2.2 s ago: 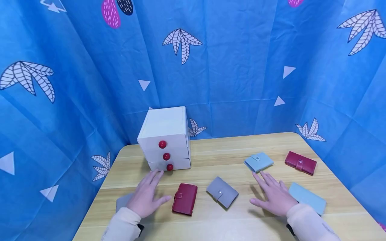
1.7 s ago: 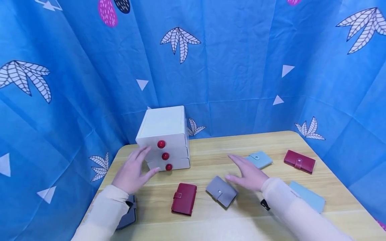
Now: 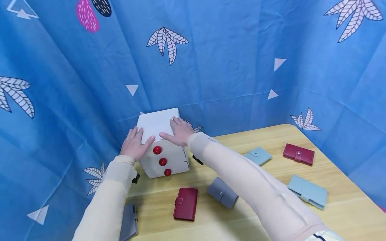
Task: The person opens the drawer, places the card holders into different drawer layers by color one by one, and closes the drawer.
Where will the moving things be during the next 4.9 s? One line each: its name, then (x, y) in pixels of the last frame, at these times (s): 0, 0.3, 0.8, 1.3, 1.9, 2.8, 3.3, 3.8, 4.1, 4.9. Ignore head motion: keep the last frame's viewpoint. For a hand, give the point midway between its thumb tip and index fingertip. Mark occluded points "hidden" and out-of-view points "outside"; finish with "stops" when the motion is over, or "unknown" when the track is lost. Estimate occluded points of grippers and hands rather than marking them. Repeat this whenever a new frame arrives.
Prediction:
white three-drawer cabinet: (162, 142) (161, 142) (162, 142) (162, 143) (163, 142) (168, 142) (175, 142) (185, 141) (193, 139) (207, 136)
left hand: (144, 133) (143, 133) (144, 133) (145, 134) (146, 133) (152, 133) (160, 132) (171, 130) (180, 129) (195, 124)

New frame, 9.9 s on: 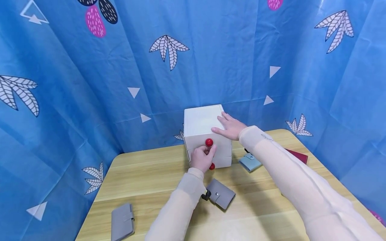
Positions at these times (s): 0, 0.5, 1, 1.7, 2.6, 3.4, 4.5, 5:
white drawer with red knob: (209, 141) (209, 140) (209, 140) (209, 140) (209, 142) (210, 146) (212, 156) (213, 160)
left hand: (212, 149) (211, 146) (211, 145) (211, 144) (211, 148) (213, 155) (217, 175) (218, 181)

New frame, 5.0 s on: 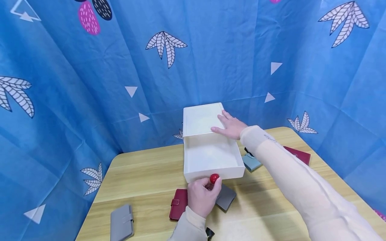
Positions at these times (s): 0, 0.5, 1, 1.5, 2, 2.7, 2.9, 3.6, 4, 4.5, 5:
dark red card holder: (179, 204) (179, 204) (179, 204) (179, 204) (179, 204) (179, 204) (191, 210) (186, 208) (176, 203) (173, 202) (158, 206)
left hand: (218, 183) (217, 184) (218, 186) (211, 187) (193, 193) (186, 207) (186, 209) (180, 205) (173, 201) (171, 200) (164, 190)

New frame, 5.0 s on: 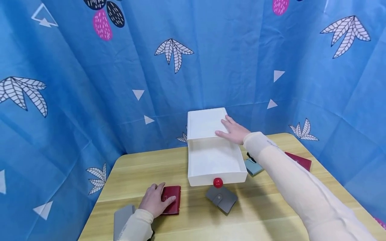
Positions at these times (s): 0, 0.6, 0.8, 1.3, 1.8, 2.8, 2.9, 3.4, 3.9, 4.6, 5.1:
dark red card holder: (171, 200) (172, 203) (173, 203) (177, 204) (175, 204) (182, 199) (181, 199) (180, 199) (182, 200) (182, 201) (185, 196)

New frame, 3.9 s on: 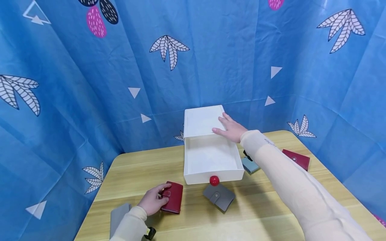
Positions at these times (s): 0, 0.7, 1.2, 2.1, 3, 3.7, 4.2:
dark red card holder: (173, 197) (172, 198) (174, 193) (169, 180) (164, 160) (176, 149) (189, 148)
left hand: (167, 193) (168, 193) (169, 189) (161, 177) (155, 157) (167, 145) (181, 142)

